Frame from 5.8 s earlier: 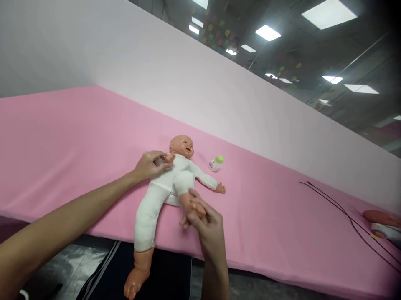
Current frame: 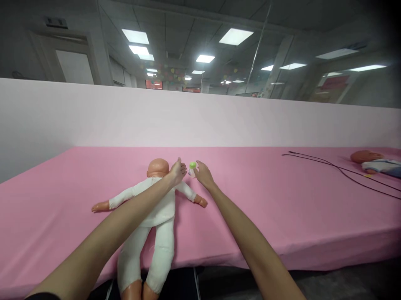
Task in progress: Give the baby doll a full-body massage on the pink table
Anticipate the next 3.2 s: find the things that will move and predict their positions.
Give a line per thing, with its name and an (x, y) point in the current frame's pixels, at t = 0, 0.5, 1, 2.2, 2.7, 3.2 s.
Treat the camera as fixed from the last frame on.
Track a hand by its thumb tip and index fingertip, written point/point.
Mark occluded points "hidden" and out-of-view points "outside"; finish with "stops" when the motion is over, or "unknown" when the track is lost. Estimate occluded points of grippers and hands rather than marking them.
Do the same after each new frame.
right hand: (195, 168)/(193, 164) (182, 165)/(182, 158) (152, 173)/(153, 163) (161, 193)/(160, 198) unknown

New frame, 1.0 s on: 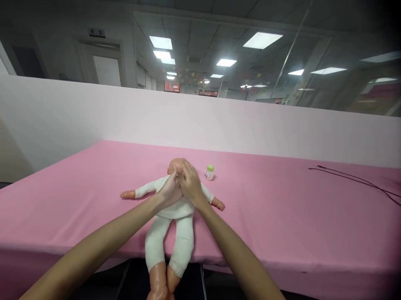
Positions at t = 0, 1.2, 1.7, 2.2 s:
right hand: (178, 171)/(177, 162) (180, 191)/(179, 196) unknown

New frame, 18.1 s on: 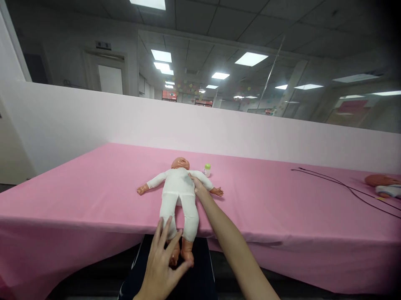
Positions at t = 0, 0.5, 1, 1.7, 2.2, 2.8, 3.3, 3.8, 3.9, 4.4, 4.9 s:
left hand: (187, 258)/(184, 230) (182, 246)/(194, 238) (204, 227)/(203, 216) (208, 159)/(208, 160) (200, 163)/(211, 161) (183, 180)/(202, 178) (177, 173)/(196, 174) (171, 159)/(173, 160) (171, 158)/(172, 159) (177, 157)/(178, 160) (177, 158)/(177, 159)

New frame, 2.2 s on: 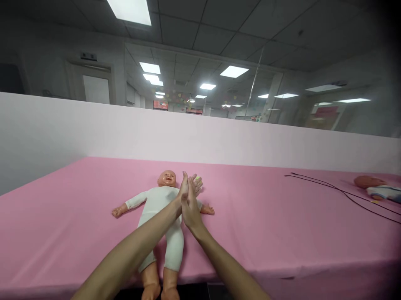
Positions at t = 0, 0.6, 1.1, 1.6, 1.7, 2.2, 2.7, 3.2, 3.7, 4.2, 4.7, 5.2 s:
left hand: (186, 180)/(201, 175) (161, 209)/(189, 201) (155, 198)/(181, 196) (154, 175)/(157, 175) (155, 173)/(157, 174) (162, 170)/(165, 173) (162, 172)/(164, 173) (162, 172)/(164, 173) (161, 172)/(163, 174) (151, 154)/(157, 150) (165, 156)/(154, 138) (164, 156)/(154, 137)
right hand: (186, 188)/(189, 175) (169, 214)/(171, 189) (161, 214)/(169, 190) (183, 175)/(180, 176) (182, 173)/(179, 175) (174, 172)/(171, 174) (175, 173)/(173, 174) (175, 174)/(173, 175) (175, 173)/(173, 174) (171, 158)/(168, 161) (163, 159)/(163, 156) (164, 159)/(165, 150)

